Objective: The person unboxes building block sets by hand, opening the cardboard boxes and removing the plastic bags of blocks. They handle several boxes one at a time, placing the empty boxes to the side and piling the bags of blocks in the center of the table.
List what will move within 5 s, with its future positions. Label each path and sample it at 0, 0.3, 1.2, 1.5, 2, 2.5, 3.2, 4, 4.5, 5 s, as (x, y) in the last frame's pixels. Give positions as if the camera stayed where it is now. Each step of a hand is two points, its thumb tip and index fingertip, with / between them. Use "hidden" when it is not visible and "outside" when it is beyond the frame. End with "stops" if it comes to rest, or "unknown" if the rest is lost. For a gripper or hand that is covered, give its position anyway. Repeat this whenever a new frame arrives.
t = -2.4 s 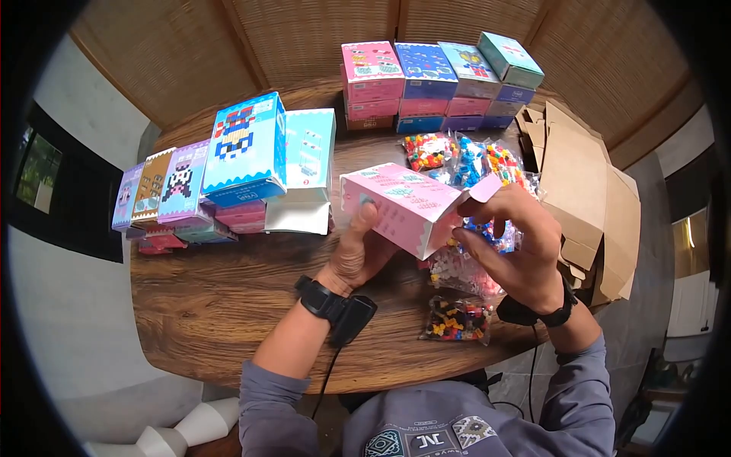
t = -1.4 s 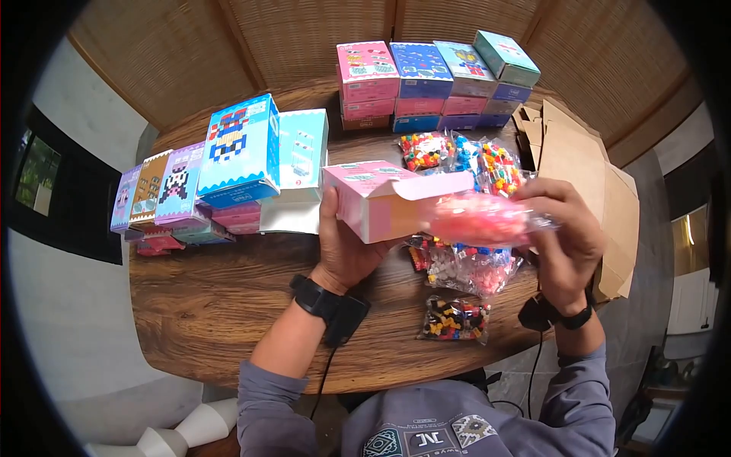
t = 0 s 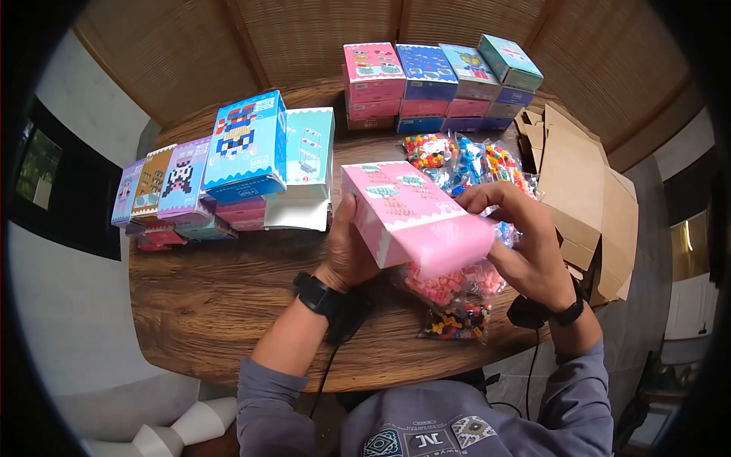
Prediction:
light pink box with instruction diagrams: (400, 213) (400, 212) (396, 212) (399, 208) (390, 206) (387, 205) (401, 219) (332, 130) (297, 128) (286, 132)
left hand: (341, 191)/(397, 180) (341, 192)/(400, 180) (338, 196)/(393, 180) (341, 196)/(397, 177) (332, 192)/(393, 172) (333, 195)/(393, 172) (343, 216)/(405, 190) (368, 174)/(409, 175) (363, 181)/(411, 188) (367, 178)/(414, 185)
right hand: (466, 241)/(472, 206) (465, 224)/(447, 199) (461, 290)/(433, 222) (444, 272)/(435, 193) (425, 245)/(404, 185) (420, 252)/(412, 172) (440, 215)/(430, 193) (370, 149)/(368, 127) (326, 133)/(329, 152) (340, 130)/(343, 121)

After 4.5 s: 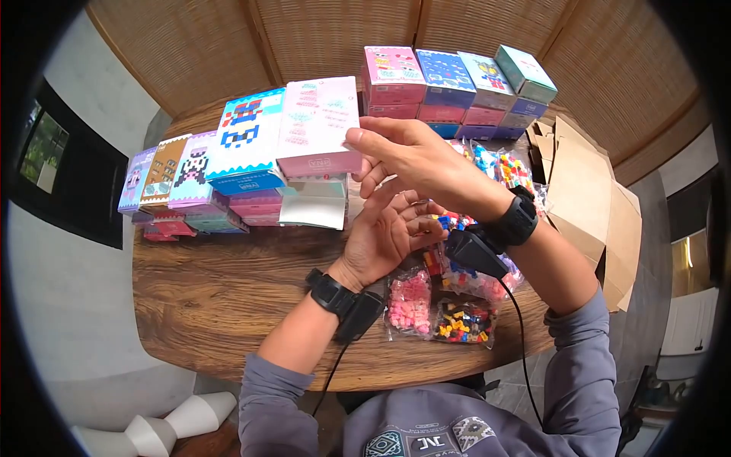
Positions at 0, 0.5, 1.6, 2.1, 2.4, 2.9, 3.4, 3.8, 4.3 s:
mint green box: (527, 73) (527, 73) (516, 65) (520, 70) (531, 74) (465, 191) (443, 197) (442, 203) (440, 204)
left hand: (384, 182)/(428, 192) (387, 179)/(431, 189) (388, 185)/(432, 192) (387, 185)/(432, 192) (385, 184)/(431, 191) (376, 203)/(417, 165) (391, 195)/(411, 166) (376, 189)/(411, 167) (387, 193)/(415, 169)
right hand: (353, 132)/(351, 152) (367, 130)/(366, 122) (504, 80)/(523, 59) (513, 87)/(526, 68) (536, 83)/(547, 68) (504, 216)/(507, 162) (486, 240)/(497, 189) (490, 255)/(489, 224) (471, 245)/(482, 204)

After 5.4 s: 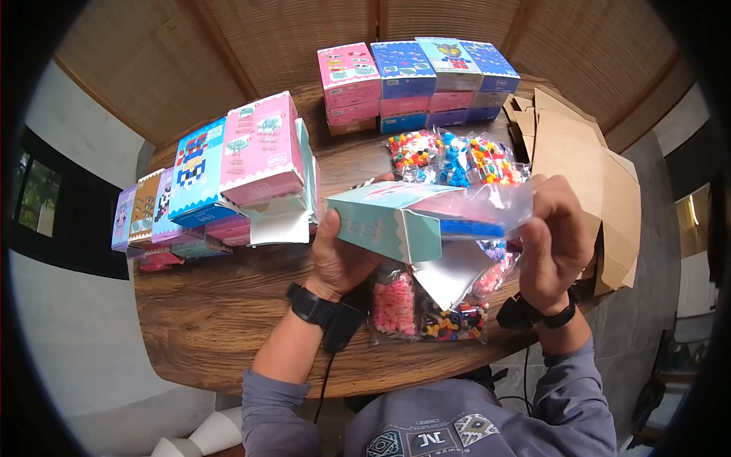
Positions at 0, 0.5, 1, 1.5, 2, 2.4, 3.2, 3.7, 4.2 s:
mint green box: (388, 221) (389, 224) (390, 229) (387, 218) (395, 235) (390, 242) (392, 241) (396, 235) (396, 236)
clear bag with pink and blue plates: (480, 214) (451, 237) (485, 232) (519, 226) (552, 155) (483, 195) (437, 200) stops
left hand: (328, 207)/(391, 179) (321, 204)/(387, 182) (329, 215)/(393, 189) (333, 211)/(383, 179) (315, 212)/(395, 191) (308, 211)/(377, 198) (302, 205)/(390, 198) (313, 201)/(398, 187) (319, 214)/(396, 185)
right hand: (510, 227)/(522, 213) (474, 259)/(478, 222) (523, 242)/(533, 214) (556, 255)/(580, 225) (611, 189)/(611, 158) (524, 205)/(530, 192) (491, 282)/(481, 233) (463, 258)/(469, 206) (461, 249)/(454, 212)

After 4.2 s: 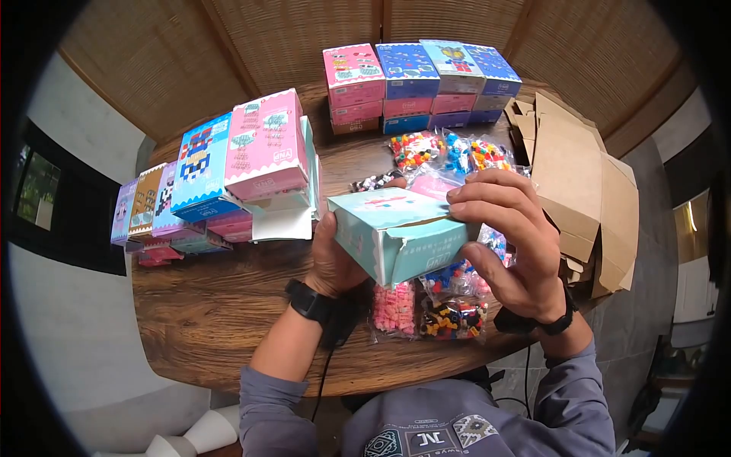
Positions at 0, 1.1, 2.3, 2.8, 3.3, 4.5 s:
mint green box: (400, 232) (402, 251) (131, 195) (154, 186) stops
bag of red, yellow and white blocks: (416, 150) (416, 150) (416, 150) (416, 150) (416, 150) (437, 158)
bag of light blue and white blocks: (458, 154) (458, 154) (458, 154) (458, 154) (458, 154) (469, 170)
bag of orange, yellow and red blocks: (492, 158) (492, 158) (492, 158) (492, 158) (492, 158) (534, 177)
left hand: (323, 210)/(398, 184) (324, 220)/(393, 193) (102, 215)/(121, 210) (130, 195)/(136, 203) (258, 299)/(264, 280) (452, 146)/(428, 141)
right hand: (464, 246)/(457, 209) (459, 247)/(437, 208) (527, 193)/(523, 179) (526, 185)/(519, 175) (524, 182)/(517, 175) (514, 196)/(512, 182)

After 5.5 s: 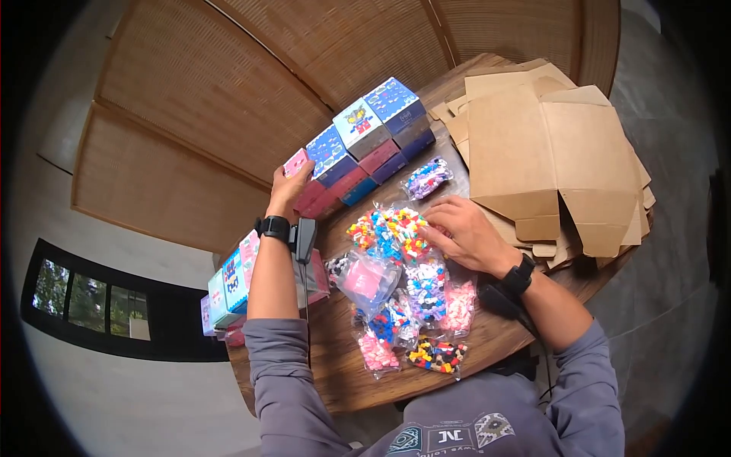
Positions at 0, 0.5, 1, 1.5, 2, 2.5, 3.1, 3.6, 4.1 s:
bright pink box with cartoon figures: (300, 169) (295, 171) (320, 220) (355, 277) (362, 241) (364, 241) (364, 242) (365, 249) (367, 242)
left hand: (315, 163)/(285, 168) (306, 166)/(271, 166) (293, 228)/(311, 188) (305, 283)/(345, 234) (307, 254)/(335, 229) (316, 252)/(341, 232) (309, 252)/(338, 230) (314, 251)/(341, 231) (319, 249)/(341, 229)
right hand: (425, 233)/(432, 226) (424, 234)/(432, 227) (429, 220)/(429, 205) (381, 280)/(357, 235) (381, 259)/(378, 218) (388, 242)/(383, 215) (407, 230)/(422, 229) (396, 238)/(392, 218) (400, 244)/(399, 226)

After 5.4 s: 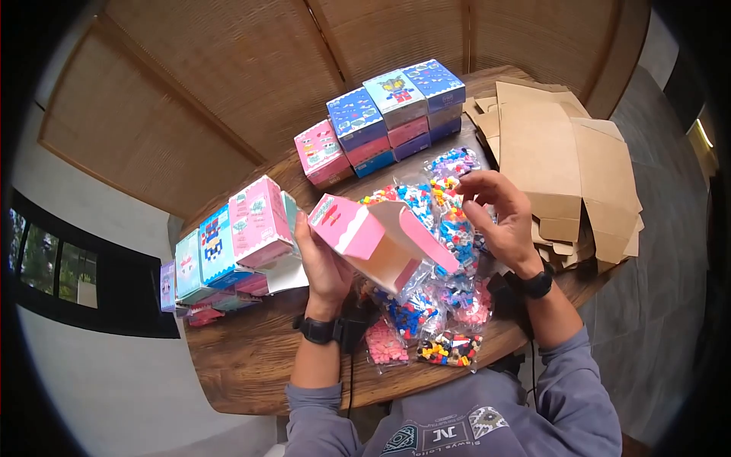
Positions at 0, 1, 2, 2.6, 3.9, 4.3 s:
bright pink box with cartoon figures: (365, 238) (407, 202) (316, 232) (217, 229) stops
left hand: (295, 214)/(339, 200) (337, 214)/(359, 195) (345, 283)/(291, 214) (231, 255)/(191, 225) (435, 318)/(444, 310) (375, 224)/(380, 215)
right hand: (461, 211)/(461, 181) (457, 226)/(456, 189) (436, 264)/(432, 253) (448, 236)/(435, 225) (445, 227)/(433, 218) (444, 227)/(430, 215)

